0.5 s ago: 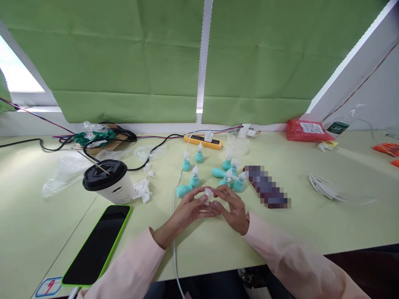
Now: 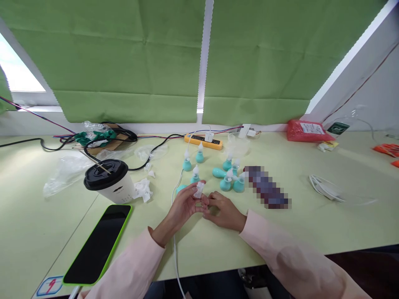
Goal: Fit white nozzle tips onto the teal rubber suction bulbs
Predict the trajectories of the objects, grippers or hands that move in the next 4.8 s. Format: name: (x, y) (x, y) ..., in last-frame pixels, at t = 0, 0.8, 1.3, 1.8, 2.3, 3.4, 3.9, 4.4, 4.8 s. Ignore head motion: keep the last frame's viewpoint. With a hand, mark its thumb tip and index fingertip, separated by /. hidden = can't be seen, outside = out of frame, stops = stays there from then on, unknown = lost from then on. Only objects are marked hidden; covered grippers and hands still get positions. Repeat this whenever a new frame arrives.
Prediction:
teal rubber suction bulb: (180, 190) (180, 190) (188, 190) (196, 195) (210, 210) (195, 199) (195, 202) (196, 204) (197, 205)
white nozzle tip: (200, 186) (216, 194) (207, 206) stops
clear plastic connector collar: (198, 194) (206, 196) (209, 195) (213, 193) (216, 191) (214, 199) (212, 207) stops
left hand: (198, 188)/(206, 183) (202, 192)/(206, 195) (181, 177)/(184, 175) (196, 200)/(193, 190) (212, 219)/(215, 198) (205, 202)/(205, 197) (208, 213)/(206, 201) (210, 215)/(207, 203) (211, 214)/(207, 203)
right hand: (204, 215)/(203, 208) (219, 197)/(218, 191) (208, 209)/(205, 206) (213, 201)/(212, 189) (222, 192)/(219, 189) (214, 205)/(214, 197) (213, 211)/(211, 205) (211, 214)/(210, 205) (212, 214)/(213, 208)

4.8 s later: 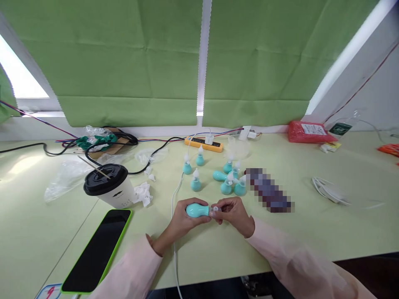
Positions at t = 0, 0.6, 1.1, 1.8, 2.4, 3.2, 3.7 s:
teal rubber suction bulb: (197, 210) (198, 214) (181, 196) (191, 205) (193, 209) (192, 210) (194, 213)
white nozzle tip: (207, 211) (207, 211) (207, 211) (217, 201) (217, 203) (217, 205) (216, 209)
clear plastic connector collar: (214, 211) (213, 213) (196, 189) (206, 203) (208, 205) (207, 208) (208, 209)
left hand: (211, 219)/(208, 208) (213, 222)/(210, 210) (193, 196)/(190, 190) (207, 210)/(204, 202) (208, 211)/(207, 206) (208, 213)/(207, 209) (209, 215)/(210, 210)
right hand: (213, 219)/(214, 212) (212, 216)/(214, 216) (208, 213)/(206, 195) (216, 209)/(216, 197) (215, 210)/(217, 202) (215, 213)/(218, 206) (218, 217)/(219, 211)

